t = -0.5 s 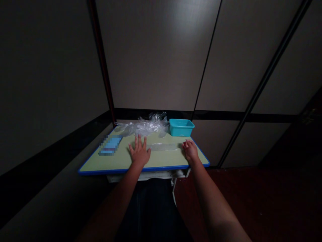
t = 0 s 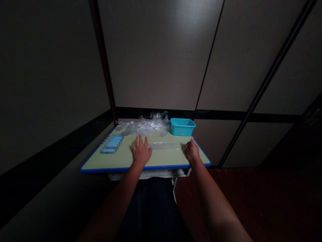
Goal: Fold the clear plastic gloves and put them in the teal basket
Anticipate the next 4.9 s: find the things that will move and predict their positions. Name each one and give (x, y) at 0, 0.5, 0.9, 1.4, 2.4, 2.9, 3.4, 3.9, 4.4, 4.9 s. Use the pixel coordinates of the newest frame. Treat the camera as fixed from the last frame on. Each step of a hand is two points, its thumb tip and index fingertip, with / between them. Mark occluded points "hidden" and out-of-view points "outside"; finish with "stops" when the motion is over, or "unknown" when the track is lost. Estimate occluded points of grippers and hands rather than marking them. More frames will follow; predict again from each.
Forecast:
left hand: (151, 147)/(146, 136) (148, 148)/(147, 147) (149, 149)/(146, 150) (143, 134)/(142, 141) (145, 141)/(143, 141) (145, 146)/(144, 145) (147, 142)/(143, 141) (145, 143)/(142, 143) (145, 141)/(141, 142) (145, 146)/(143, 144)
right hand: (191, 137)/(191, 144) (183, 140)/(188, 147) (179, 142)/(184, 148) (171, 138)/(174, 141) (169, 138)/(171, 141) stops

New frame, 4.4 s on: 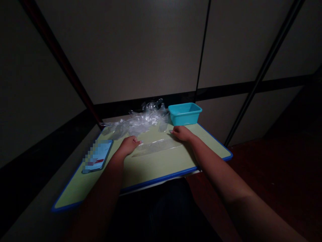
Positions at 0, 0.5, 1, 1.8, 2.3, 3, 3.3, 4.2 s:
left hand: (141, 142)/(136, 144) (143, 147)/(140, 145) (142, 148)/(140, 147) (145, 145)/(142, 144) (145, 146)/(138, 149) (145, 143)/(137, 149) (134, 128)/(134, 135) (109, 128)/(117, 138)

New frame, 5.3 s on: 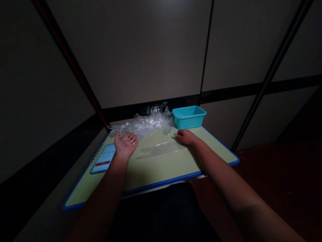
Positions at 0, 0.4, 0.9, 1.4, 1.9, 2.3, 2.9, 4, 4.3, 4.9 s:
left hand: (120, 130)/(124, 139) (119, 130)/(122, 141) (116, 131)/(121, 141) (118, 130)/(122, 143) (115, 131)/(120, 145) (121, 129)/(123, 146) (118, 130)/(122, 145) (125, 129)/(129, 141) (128, 129)/(132, 139) (121, 129)/(123, 141)
right hand: (175, 135)/(178, 138) (175, 135)/(178, 139) (175, 135)/(178, 138) (175, 135)/(178, 138) (175, 135)/(178, 139) (175, 135)/(178, 138) (175, 135)/(178, 138) (175, 134)/(178, 137) (185, 118)/(186, 126) (197, 116)/(199, 126)

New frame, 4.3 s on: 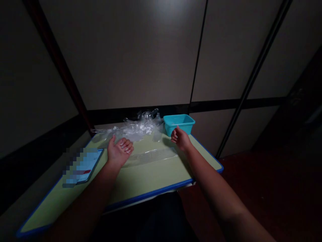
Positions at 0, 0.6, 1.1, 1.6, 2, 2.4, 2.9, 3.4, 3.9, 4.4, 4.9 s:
left hand: (115, 134)/(119, 145) (108, 134)/(109, 147) (107, 134)/(109, 147) (108, 135)/(109, 147) (108, 135)/(109, 147) (106, 135)/(108, 148) (107, 134)/(111, 148) (111, 135)/(110, 150) stops
right hand: (176, 125)/(176, 134) (187, 124)/(188, 135) (192, 123)/(188, 136) (193, 124)/(188, 136) (191, 123)/(188, 135) (188, 123)/(187, 135) (189, 124)/(188, 136) (189, 124)/(189, 135) (185, 125)/(187, 136) (187, 125)/(188, 135) (190, 124)/(188, 135)

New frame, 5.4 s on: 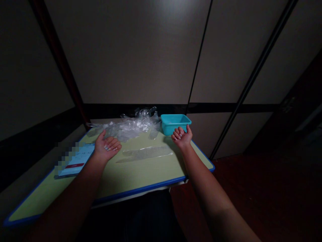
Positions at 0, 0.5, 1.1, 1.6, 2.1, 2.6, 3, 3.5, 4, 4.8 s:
left hand: (107, 130)/(103, 145) (108, 130)/(103, 145) (108, 130)/(104, 145) (105, 131)/(103, 141) (112, 130)/(126, 135) (126, 135)/(137, 142) (138, 144)/(139, 141) (139, 142)/(140, 138) unknown
right hand: (187, 124)/(184, 134) (190, 123)/(182, 134) (191, 126)/(184, 134) (165, 130)/(168, 139) (162, 134)/(163, 141) (164, 134)/(161, 140) (161, 146)/(166, 145) (162, 150)/(164, 148) stops

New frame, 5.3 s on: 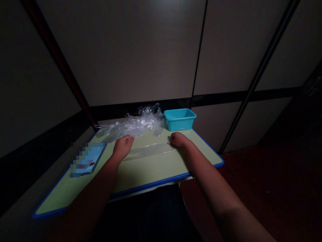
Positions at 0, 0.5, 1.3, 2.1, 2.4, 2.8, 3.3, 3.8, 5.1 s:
left hand: (133, 137)/(128, 145) (134, 137)/(129, 145) (139, 142)/(134, 146) (145, 150)/(142, 149) (145, 149)/(141, 149) (145, 147)/(141, 149) (147, 147)/(146, 142) (150, 156)/(152, 146) (145, 148)/(146, 147)
right hand: (169, 143)/(171, 142) (166, 139)/(170, 142) (169, 141)/(173, 141) (169, 143)/(171, 141) (170, 135)/(173, 140) (169, 139)/(173, 141) (168, 139)/(173, 142) (169, 141)/(173, 142) (167, 142)/(171, 143)

